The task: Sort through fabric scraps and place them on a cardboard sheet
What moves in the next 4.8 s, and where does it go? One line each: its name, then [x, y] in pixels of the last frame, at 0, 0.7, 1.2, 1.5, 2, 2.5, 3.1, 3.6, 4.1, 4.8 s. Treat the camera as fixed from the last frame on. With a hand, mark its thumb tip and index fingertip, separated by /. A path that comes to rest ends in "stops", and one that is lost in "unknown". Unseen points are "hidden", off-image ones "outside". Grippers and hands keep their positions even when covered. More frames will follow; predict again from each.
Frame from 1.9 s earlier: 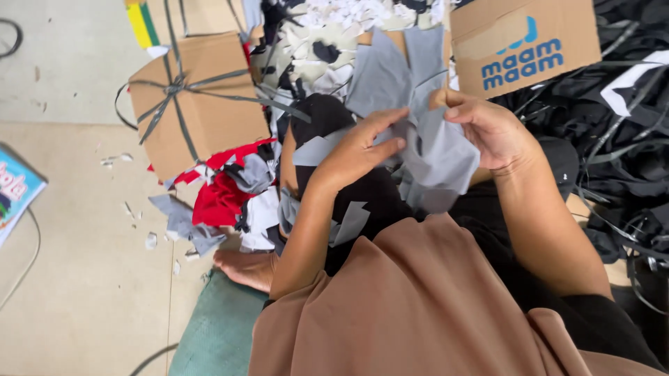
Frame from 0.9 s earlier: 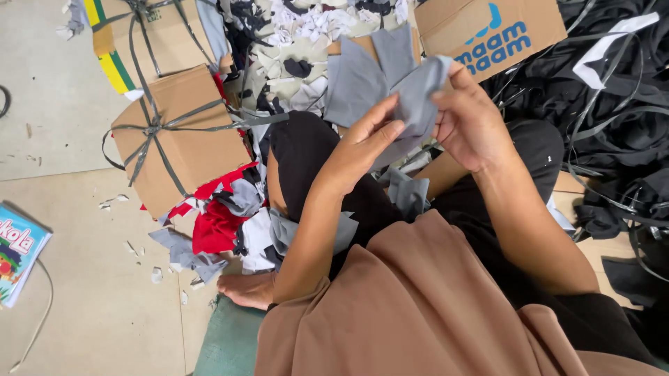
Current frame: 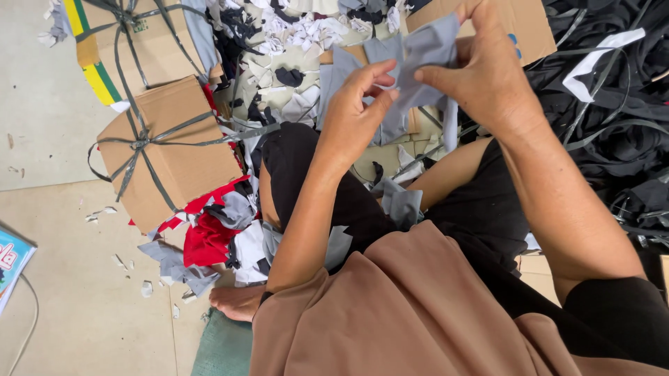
curved grey fabric piece: [423, 65] [393, 90] [372, 106] [365, 114] [361, 77] [356, 61] [361, 58] [363, 68] [351, 55] [357, 61]
left hand: [394, 93]/[395, 62] [391, 91]/[395, 71] [374, 72]/[376, 64] [346, 69]/[350, 62] [306, 79]/[306, 78] [304, 77]/[302, 72] [312, 79]/[311, 69] [325, 81]/[327, 72] [313, 83]/[316, 76] [310, 84]/[313, 76]
right hand: [418, 73]/[450, 33] [402, 89]/[403, 90] [383, 124]/[380, 125] [384, 145]/[379, 136] [405, 71]/[405, 64] [395, 50]/[392, 29] [334, 46]/[339, 46] [412, 42]/[408, 38] [362, 39]/[364, 25] [400, 45]/[398, 42]

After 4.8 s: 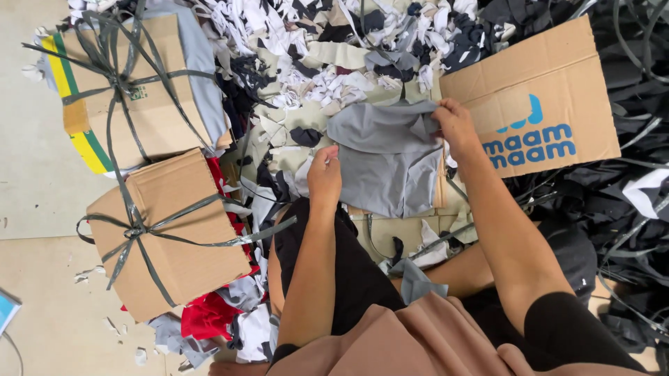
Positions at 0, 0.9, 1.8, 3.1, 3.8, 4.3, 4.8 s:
left hand: [334, 161]/[337, 150] [335, 158]/[340, 146] [383, 204]/[381, 183] [279, 321]/[285, 287] [329, 313]/[337, 276] [321, 275]/[331, 245] [318, 275]/[329, 246]
right hand: [434, 115]/[432, 109] [397, 120]/[393, 104] [409, 232]/[418, 212] [401, 225]/[400, 219] [390, 253]/[388, 246] [455, 194]/[450, 184] [459, 198]/[454, 186]

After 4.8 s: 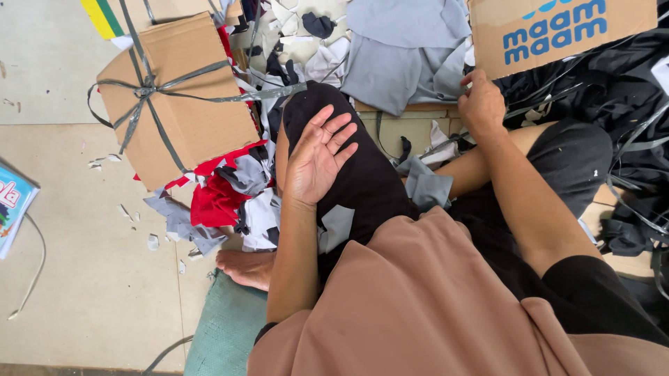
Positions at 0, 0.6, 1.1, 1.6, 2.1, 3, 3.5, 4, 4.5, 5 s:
wide grey fabric piece: [383, 75] [386, 69] [393, 76] [393, 73] [386, 69] [384, 67] [374, 68] [402, 101] stops
left hand: [319, 129]/[331, 109] [317, 130]/[331, 108] [316, 129]/[331, 107] [319, 127]/[333, 105] [370, 96]/[374, 86] [400, 71]/[395, 71] [412, 37]/[409, 37] [400, 27]/[396, 14] [394, 20]/[395, 13] outside
right hand: [468, 96]/[464, 83] [400, 99]/[405, 100] [416, 107]/[422, 108] [396, 103]/[409, 101] [398, 105]/[396, 93] [398, 84]/[394, 81] [405, 67]/[403, 57] outside outside outside

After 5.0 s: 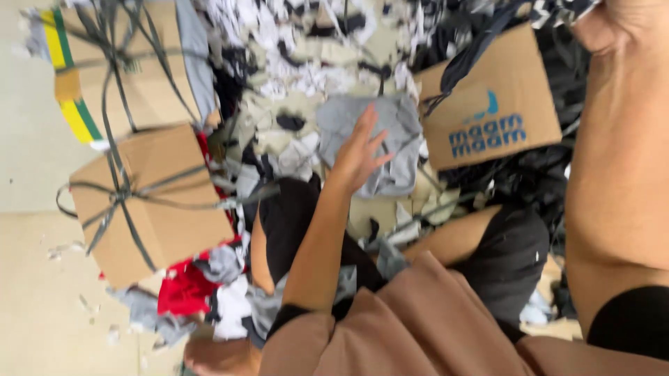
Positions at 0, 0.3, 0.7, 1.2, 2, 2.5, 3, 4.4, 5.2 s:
bunch of mixed fabric scraps: [533, 16] [389, 123] [362, 154] [363, 161] [370, 157] stops
left hand: [362, 116]/[368, 105] [335, 134]/[347, 125] [327, 146]/[323, 141] [327, 149]/[327, 139] [317, 146]/[320, 135] [321, 147]/[323, 136] [321, 148]/[323, 137] [352, 138]/[354, 127] [371, 157]/[370, 144]
right hand: [473, 25]/outside [382, 124]/[393, 105] [374, 145]/[377, 131] [388, 151]/[383, 141] [399, 131]/[397, 126] [387, 153]/[391, 152] [368, 126]/[366, 115] [385, 123]/[383, 107] [401, 140]/[401, 131]

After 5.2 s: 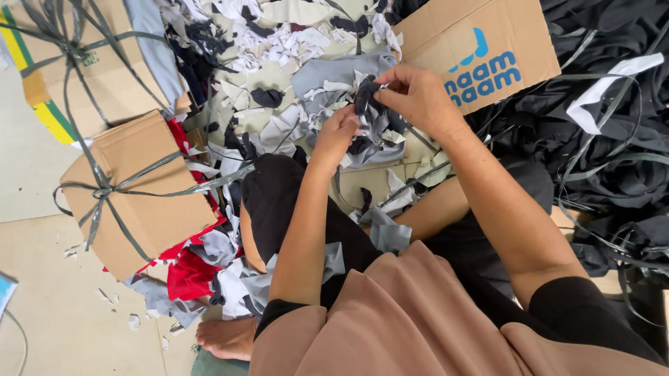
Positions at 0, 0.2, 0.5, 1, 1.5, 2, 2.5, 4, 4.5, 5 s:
small black fabric scrap: [365, 96] [359, 100] [360, 95] [369, 119] [375, 117] [377, 127] [373, 132] [346, 133] [377, 123] [377, 123]
left hand: [353, 120]/[354, 107] [361, 119]/[361, 100] [349, 124]/[357, 117] [357, 128]/[363, 125] [364, 132]/[370, 133] [374, 141]/[371, 131] [372, 142]/[375, 145] [297, 128]/[296, 115] [301, 127]/[302, 113] [340, 121]/[345, 111]
right hand: [377, 96]/[378, 87] [367, 99]/[363, 93] [378, 101]/[374, 96] [381, 115]/[378, 120] [394, 104]/[388, 120] [382, 135]/[386, 129] [377, 135]/[375, 131] [356, 135]/[353, 125] [362, 123]/[363, 115] [357, 119]/[361, 112]

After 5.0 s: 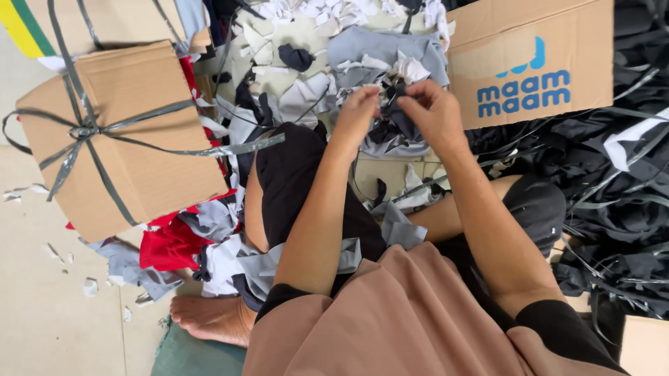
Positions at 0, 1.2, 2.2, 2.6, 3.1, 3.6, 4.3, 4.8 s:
white fabric scrap: [303, 98] [303, 98] hidden hidden [310, 74] [403, 81] [379, 110] [383, 39]
left hand: [376, 100]/[381, 90] [321, 90]/[320, 71] [305, 91]/[297, 71] [303, 92]/[293, 72] [331, 77]/[322, 60] [395, 114]/[385, 91] [363, 133]/[360, 139] [340, 93]/[328, 87]
right hand: [397, 102]/[403, 95] [350, 104]/[349, 84] [391, 65]/[392, 55] [328, 108]/[331, 110] [329, 84]/[335, 79] [436, 81]/[427, 70] [402, 99]/[406, 69] [391, 65]/[385, 30]

